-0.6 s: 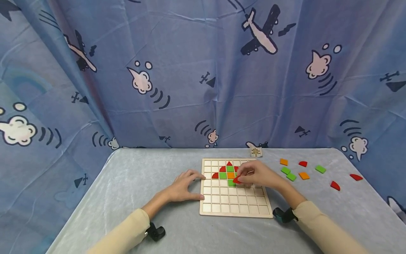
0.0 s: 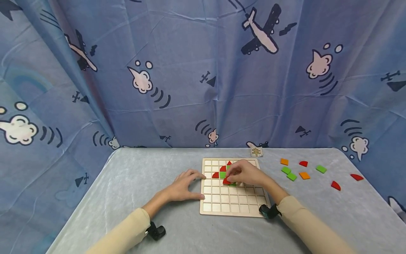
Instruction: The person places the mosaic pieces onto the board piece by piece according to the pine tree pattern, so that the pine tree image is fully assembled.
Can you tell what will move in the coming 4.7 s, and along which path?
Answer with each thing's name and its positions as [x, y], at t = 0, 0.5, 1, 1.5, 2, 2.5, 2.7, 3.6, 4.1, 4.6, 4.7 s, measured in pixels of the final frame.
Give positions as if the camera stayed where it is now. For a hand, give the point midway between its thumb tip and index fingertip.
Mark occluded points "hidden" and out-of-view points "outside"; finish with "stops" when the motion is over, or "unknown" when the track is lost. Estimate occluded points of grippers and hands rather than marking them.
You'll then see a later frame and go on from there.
right hand: [233, 179] [232, 179] [231, 180] [232, 181] [236, 179] [258, 178] [271, 179] [327, 183] [344, 181] [339, 183] [338, 183]

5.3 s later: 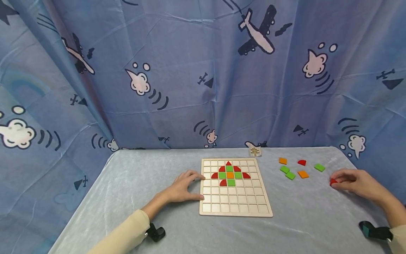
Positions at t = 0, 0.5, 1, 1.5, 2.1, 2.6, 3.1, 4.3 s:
red quarter-circle mosaic piece: [333, 181] [326, 177] [307, 177] [289, 178] [267, 181] [254, 182] [245, 181] [240, 182]
right hand: [336, 182] [328, 175] [311, 174] [294, 176] [273, 180] [261, 181] [251, 180] [247, 181]

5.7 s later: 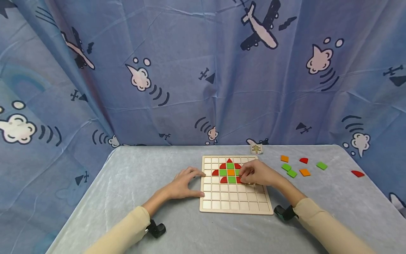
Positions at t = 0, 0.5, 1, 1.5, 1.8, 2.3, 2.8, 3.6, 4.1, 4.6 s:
right hand: [247, 178] [239, 177] [232, 177] [231, 177] [231, 177] [232, 178] [233, 177] [230, 180] [229, 179] [235, 177]

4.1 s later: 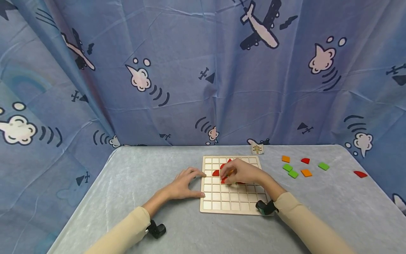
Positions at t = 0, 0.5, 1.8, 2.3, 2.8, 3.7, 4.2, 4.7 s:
orange square mosaic piece: [306, 173] [306, 173] [306, 173] [306, 173] [306, 173] [307, 173] [305, 172] [284, 174]
right hand: [229, 180] [235, 177] [289, 169] [303, 165] [311, 166] [311, 174] [309, 171] [290, 172]

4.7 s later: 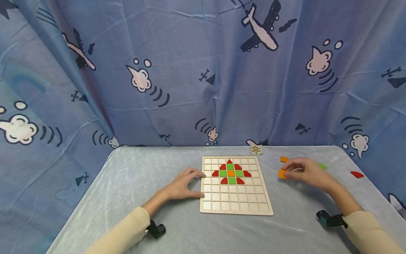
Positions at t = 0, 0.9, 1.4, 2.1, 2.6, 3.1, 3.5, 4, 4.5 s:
orange square mosaic piece: [283, 174] [248, 187] [237, 187] [233, 188] stops
right hand: [289, 172] [254, 184] [243, 184] [240, 187] [250, 183] [276, 176] [294, 171] [301, 171] [297, 174]

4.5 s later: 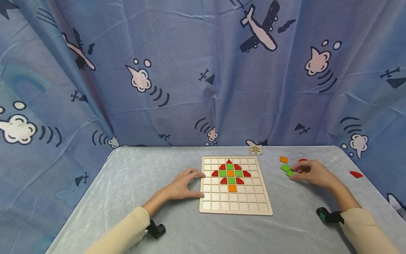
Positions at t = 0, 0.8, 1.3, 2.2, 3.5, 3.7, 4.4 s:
green square mosaic piece: [290, 174] [289, 175] [280, 173] [249, 184] [225, 187] stops
right hand: [296, 174] [295, 174] [286, 171] [256, 181] [231, 185] stops

